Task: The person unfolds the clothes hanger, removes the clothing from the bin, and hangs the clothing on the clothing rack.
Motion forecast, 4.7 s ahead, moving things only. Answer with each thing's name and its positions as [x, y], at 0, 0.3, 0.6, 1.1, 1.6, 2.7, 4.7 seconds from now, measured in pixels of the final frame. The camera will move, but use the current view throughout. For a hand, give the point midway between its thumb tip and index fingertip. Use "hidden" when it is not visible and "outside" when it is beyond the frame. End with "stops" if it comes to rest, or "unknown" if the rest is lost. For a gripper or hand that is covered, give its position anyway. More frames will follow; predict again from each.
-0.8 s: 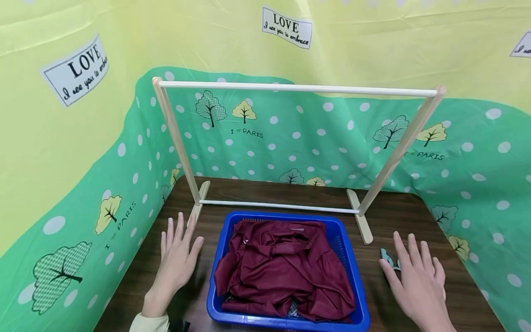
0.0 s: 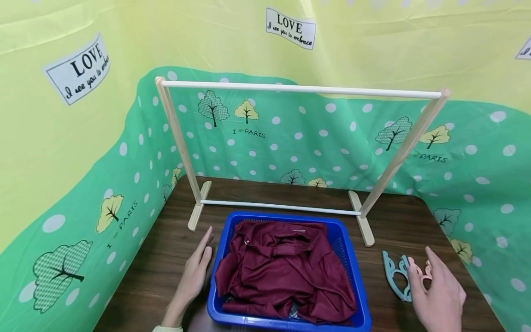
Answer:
pink folding clothes hanger: [421, 272] [421, 272] [421, 272] [421, 272] [426, 278] [427, 285] [439, 295]
left hand: [217, 238] [224, 244] stops
right hand: [433, 257] [438, 261] [441, 265] [443, 269] [449, 278] [456, 282] [469, 288]

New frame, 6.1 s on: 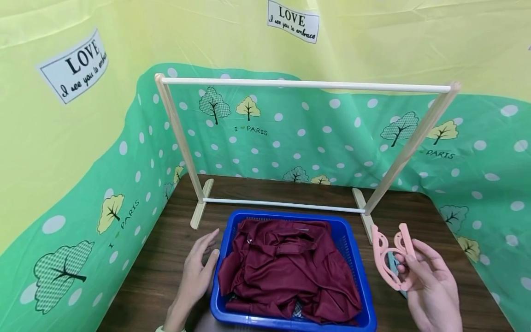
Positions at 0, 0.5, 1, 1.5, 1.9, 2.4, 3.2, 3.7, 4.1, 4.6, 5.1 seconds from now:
pink folding clothes hanger: [392, 263] [357, 259] [335, 265] [318, 274] [313, 279] [314, 288] [302, 258] [300, 244] [302, 243] [310, 238] [313, 234]
left hand: [226, 240] [254, 227] [312, 249] [312, 256] [311, 260] [307, 256] [275, 228] [263, 226] [260, 229] [262, 233] [266, 239]
right hand: [419, 248] [381, 244] [358, 249] [339, 255] [335, 255] [341, 256] [359, 246] [363, 247] [366, 247] [374, 245] [374, 246]

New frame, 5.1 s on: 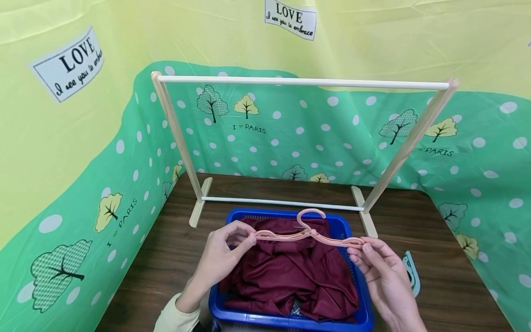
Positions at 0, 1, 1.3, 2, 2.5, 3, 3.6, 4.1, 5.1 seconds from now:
pink folding clothes hanger: [311, 232] [312, 227] [308, 229] [305, 234] [304, 235] [307, 233] [305, 235] [311, 239] [337, 223]
left hand: [265, 238] [268, 238] [276, 236] [278, 240] [274, 237] [263, 228] [267, 212] [266, 221] [243, 234]
right hand: [372, 244] [370, 246] [368, 249] [366, 250] [366, 250] [368, 248] [368, 251] [374, 252] [395, 244]

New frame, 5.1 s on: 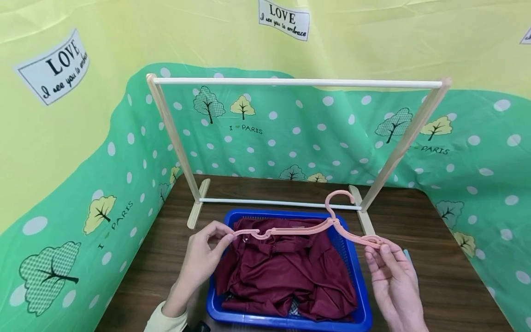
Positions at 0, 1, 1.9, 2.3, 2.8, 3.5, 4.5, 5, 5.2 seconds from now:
pink folding clothes hanger: [334, 222] [313, 231] [312, 236] [312, 237] [310, 238] [306, 237] [310, 251] [305, 242] [300, 238]
left hand: [240, 235] [267, 240] [267, 244] [266, 246] [266, 247] [262, 247] [266, 252] [259, 246] [255, 242]
right hand: [391, 243] [375, 250] [358, 248] [356, 251] [359, 249] [377, 242] [387, 243] [397, 241] [403, 241]

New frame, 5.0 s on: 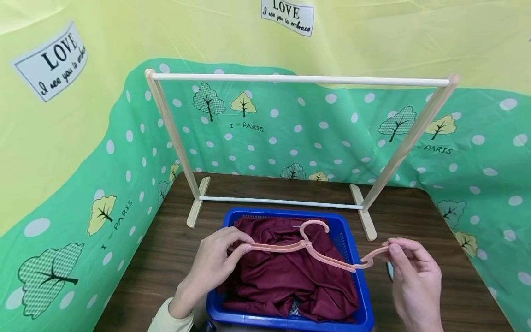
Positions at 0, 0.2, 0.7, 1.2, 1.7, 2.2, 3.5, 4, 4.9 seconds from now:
pink folding clothes hanger: [307, 243] [302, 239] [295, 228] [290, 222] [292, 223] [290, 221] [296, 230] [297, 229] [313, 242]
left hand: [260, 247] [256, 243] [249, 236] [246, 235] [247, 237] [246, 237] [251, 241] [254, 242] [263, 248]
right hand: [401, 243] [407, 242] [411, 247] [400, 251] [403, 245] [400, 244] [383, 251] [380, 251] [370, 255]

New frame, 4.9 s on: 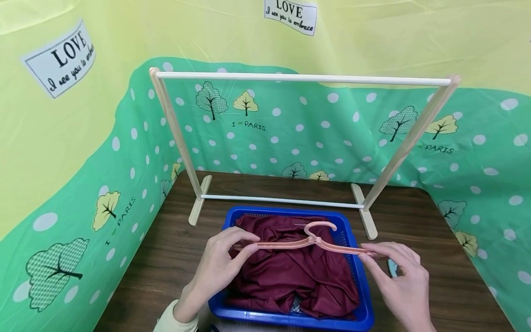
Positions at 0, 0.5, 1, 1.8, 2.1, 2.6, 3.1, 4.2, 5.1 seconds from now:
pink folding clothes hanger: [314, 240] [344, 226] [365, 224] [358, 225] [355, 227] [345, 228] [320, 240] [305, 246] [304, 254]
left hand: [266, 245] [245, 231] [250, 233] [257, 240] [256, 237] [261, 238] [281, 256] [283, 261] [303, 258]
right hand: [372, 252] [402, 248] [419, 247] [413, 248] [412, 250] [401, 250] [379, 255] [360, 259] [357, 263]

